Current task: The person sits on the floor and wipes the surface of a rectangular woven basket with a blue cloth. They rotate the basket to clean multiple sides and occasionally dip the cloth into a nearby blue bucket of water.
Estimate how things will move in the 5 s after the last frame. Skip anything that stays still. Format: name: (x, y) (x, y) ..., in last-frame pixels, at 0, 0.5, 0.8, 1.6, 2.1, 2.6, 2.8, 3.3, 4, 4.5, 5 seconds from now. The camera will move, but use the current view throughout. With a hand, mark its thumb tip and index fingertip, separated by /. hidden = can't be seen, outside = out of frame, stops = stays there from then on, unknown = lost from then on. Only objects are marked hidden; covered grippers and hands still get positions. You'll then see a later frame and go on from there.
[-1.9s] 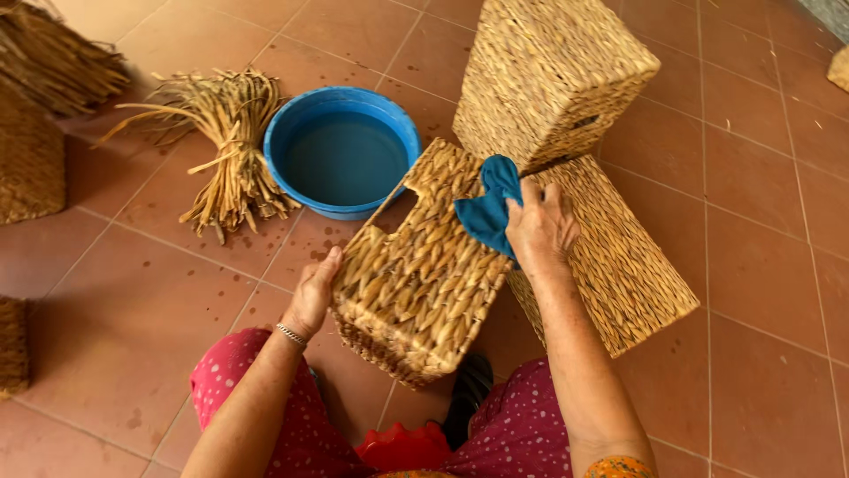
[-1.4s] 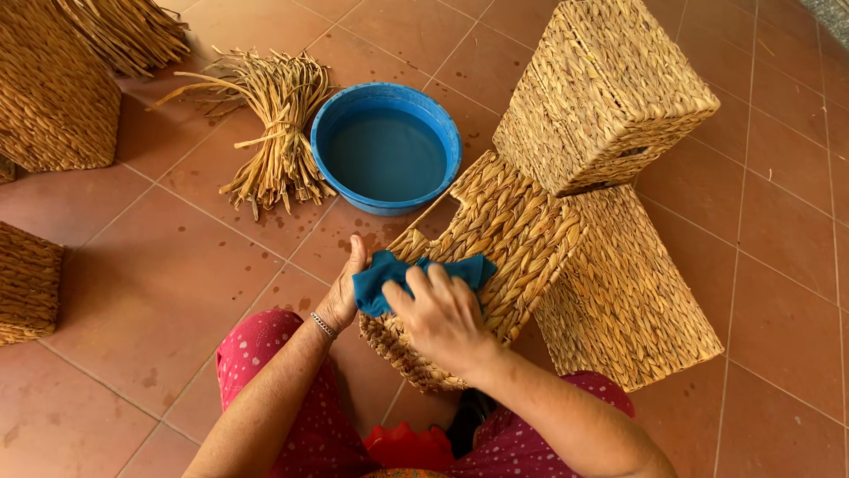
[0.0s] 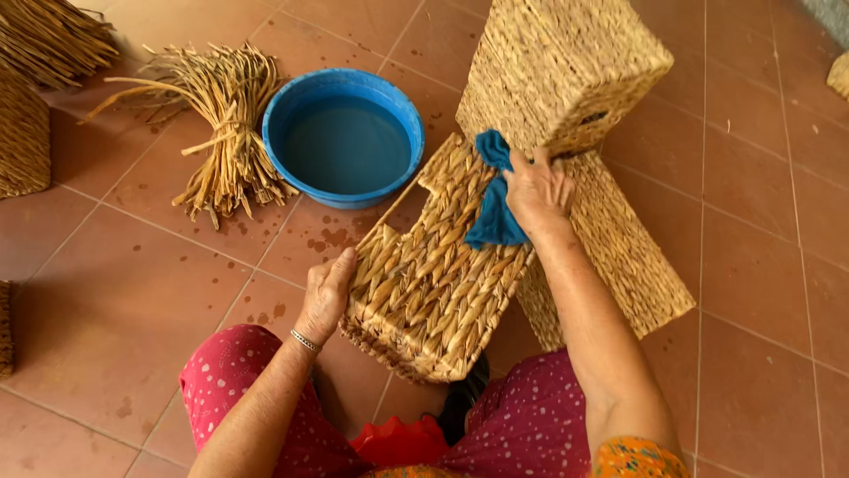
rectangular woven basket: (435, 266) (446, 234) (437, 252) (373, 221) (379, 228) (402, 252) (403, 248) (387, 252) stops
blue cloth: (496, 197) (432, 309) (512, 185) (457, 306) (479, 296) (482, 268) (483, 266) (461, 257) (480, 280) (319, 286) (421, 288)
left hand: (347, 249)/(341, 287) (339, 241)/(349, 272) (344, 242)/(345, 275) (242, 199)/(252, 207) (232, 254)/(235, 258) (288, 257)/(289, 256) (305, 251)/(294, 242) (289, 259)/(269, 245) (278, 265)/(271, 249) (266, 266)/(262, 254) (262, 263)/(266, 250)
right hand: (495, 172)/(504, 159) (425, 332)/(431, 305) (514, 178)/(525, 167) (488, 291)/(474, 290) (499, 281)/(489, 283) (474, 267)/(491, 255) (477, 266)/(490, 258) (447, 260)/(459, 253) (476, 282)/(482, 275) (330, 310)/(335, 287) (411, 313)/(420, 294)

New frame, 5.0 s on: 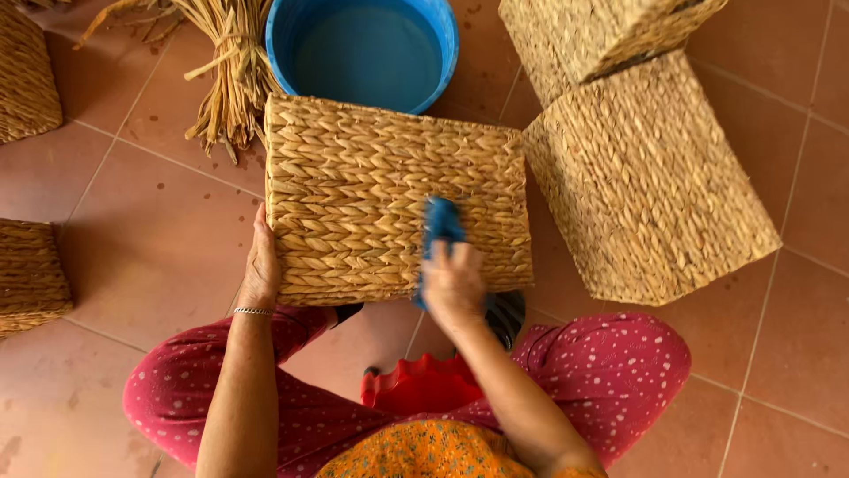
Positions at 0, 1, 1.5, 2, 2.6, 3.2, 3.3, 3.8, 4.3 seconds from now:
blue cloth: (439, 239) (324, 206) (514, 175) (284, 134) (436, 147) (519, 207) (494, 218) (467, 249) (369, 259)
left hand: (256, 220)/(265, 202) (300, 235)/(272, 210) (298, 234)/(265, 202) (306, 234)/(275, 201) (305, 229)/(271, 201) (293, 224)/(279, 199) (292, 221)/(281, 198) stops
right hand: (428, 267)/(438, 246) (330, 231)/(332, 211) (503, 159)/(516, 150) (295, 160)/(288, 137) (432, 159)/(437, 162) (506, 207)/(525, 194) (480, 224)/(492, 220) (467, 266)/(478, 251) (370, 291)/(383, 266)

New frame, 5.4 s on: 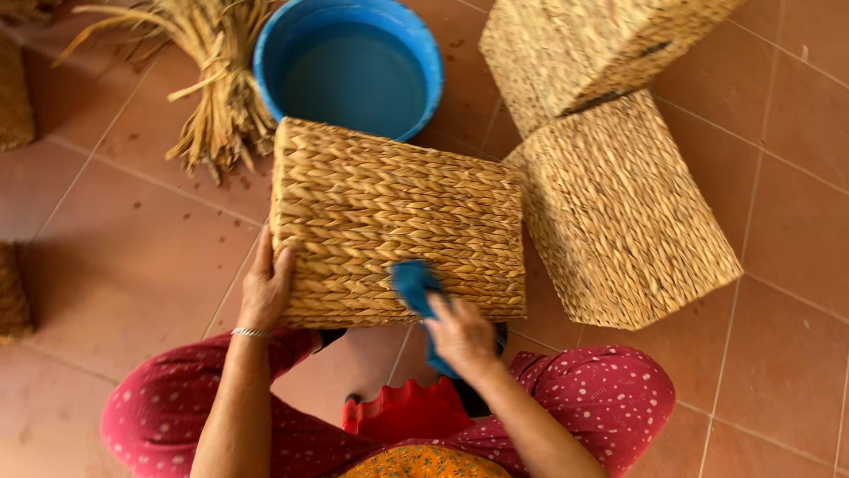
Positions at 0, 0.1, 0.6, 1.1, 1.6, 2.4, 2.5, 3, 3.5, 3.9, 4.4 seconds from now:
rectangular woven basket: (398, 226) (397, 225) (401, 224) (394, 226) (405, 235) (405, 239) (404, 242) (393, 245) (402, 228) (409, 198) (399, 208)
blue cloth: (424, 303) (464, 305) (332, 265) (495, 235) (304, 155) (329, 141) (317, 144) (514, 183) (568, 169) (556, 209) (492, 155)
left hand: (291, 249)/(271, 224) (292, 248)/(270, 224) (282, 247)/(269, 228) (296, 252)/(270, 226) (305, 259)/(271, 233) (303, 263)/(271, 234) (300, 263)/(268, 233) (296, 218)/(258, 195) (307, 225)/(273, 181) (290, 239)/(274, 231) (306, 251)/(271, 232)
right hand: (427, 324)/(433, 298) (462, 318)/(470, 296) (343, 307)/(352, 239) (488, 237)/(498, 225) (310, 189)/(308, 157) (340, 162)/(335, 140) (333, 165)/(323, 139) (516, 181)/(525, 172) (578, 168)/(575, 160) (567, 190)/(566, 182) (484, 182)/(500, 155)

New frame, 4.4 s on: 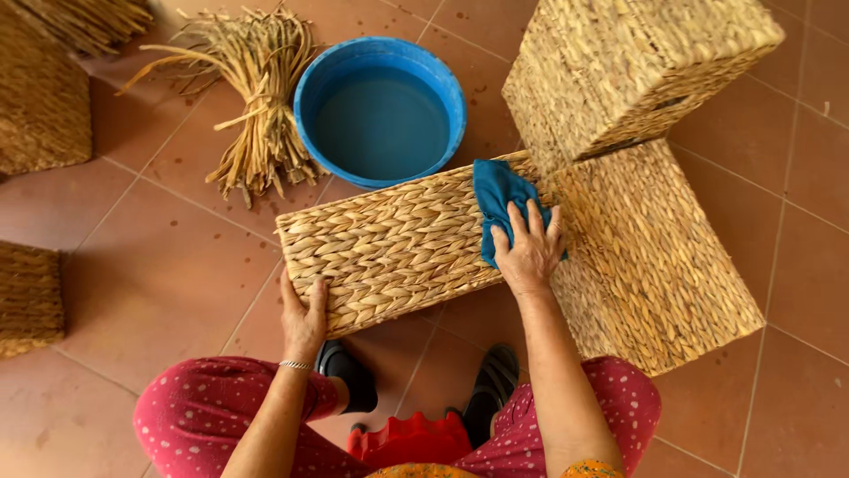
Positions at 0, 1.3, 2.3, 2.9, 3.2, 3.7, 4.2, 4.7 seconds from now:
blue cloth: (501, 202) (334, 241) (438, 244) (318, 301) (480, 240) (290, 287) (414, 174) (308, 239)
left hand: (321, 282)/(291, 262) (298, 289)/(290, 268) (294, 286)/(292, 267) (273, 287)/(296, 274) (285, 283)/(288, 265) (283, 298)/(296, 280) (300, 287)/(281, 269) (294, 288)/(284, 267)
right hand: (493, 226)/(509, 202) (353, 256)/(354, 235) (454, 264)/(454, 248) (320, 340)/(314, 313) (481, 261)/(486, 245) (293, 312)/(291, 292) (433, 189)/(435, 174) (333, 257)/(329, 242)

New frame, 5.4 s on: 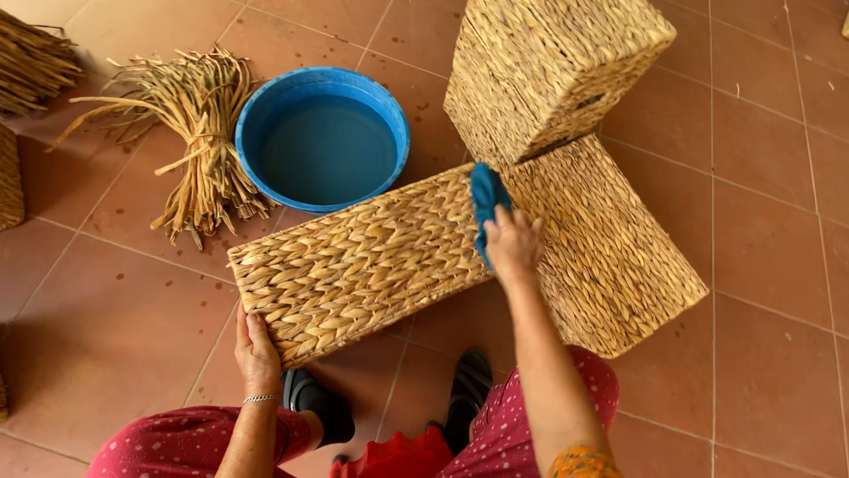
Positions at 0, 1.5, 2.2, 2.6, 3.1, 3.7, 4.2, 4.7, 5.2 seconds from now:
rectangular woven basket: (369, 266) (374, 266) (380, 266) (385, 269) (390, 289) (371, 286) (438, 282) (389, 286) (383, 300)
blue cloth: (488, 206) (457, 177) (545, 253) (524, 268) (493, 294) (497, 282) (577, 237) (490, 223) (488, 223)
left hand: (251, 314)/(248, 296) (314, 315)/(274, 282) (308, 321)/(269, 289) (285, 298)/(261, 278) (457, 203)/(436, 185) (398, 198)/(385, 208) (318, 247)/(314, 257) (274, 278)/(264, 253) (266, 299)/(261, 285)
right hand: (483, 223)/(490, 214) (467, 187)/(477, 181) (555, 255)/(549, 249) (520, 275)/(526, 259) (494, 315)/(500, 283) (498, 273)/(505, 264) (569, 247)/(588, 230) (490, 249)/(499, 224) (493, 251)/(500, 228)

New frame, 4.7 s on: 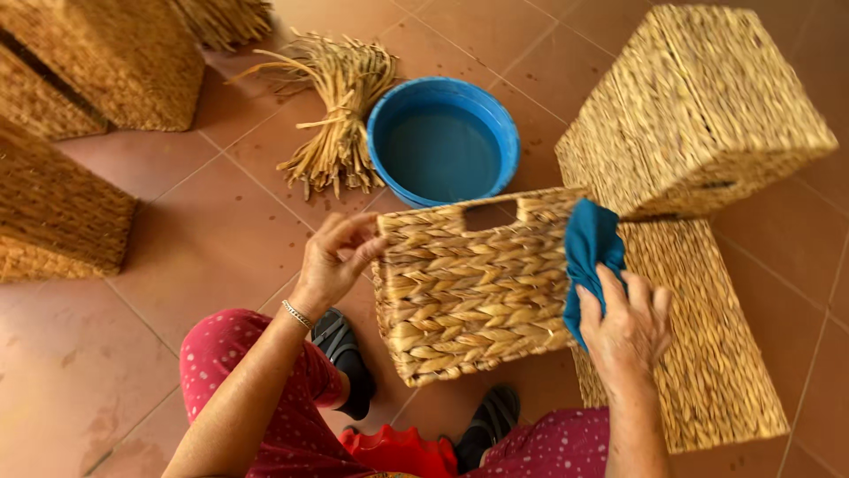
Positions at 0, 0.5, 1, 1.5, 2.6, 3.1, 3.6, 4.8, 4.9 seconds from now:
rectangular woven basket: (478, 285) (465, 296) (470, 290) (480, 315) (478, 299) (470, 285) (461, 291) (470, 290) (468, 292)
blue cloth: (592, 263) (586, 263) (597, 264) (614, 278) (601, 259) (584, 246) stops
left hand: (383, 240)/(382, 217) (370, 256)/(372, 242) (390, 259)/(389, 240) (414, 275)/(426, 254) (414, 260)/(420, 232) (411, 239)/(407, 232) (380, 265)/(399, 219) (388, 268)/(398, 234) (381, 264)/(393, 217)
right hand: (583, 287)/(600, 267) (582, 291)/(597, 271) (592, 290)/(610, 270) (608, 299)/(627, 282) (595, 285)/(615, 267) (581, 275)/(599, 256) stops

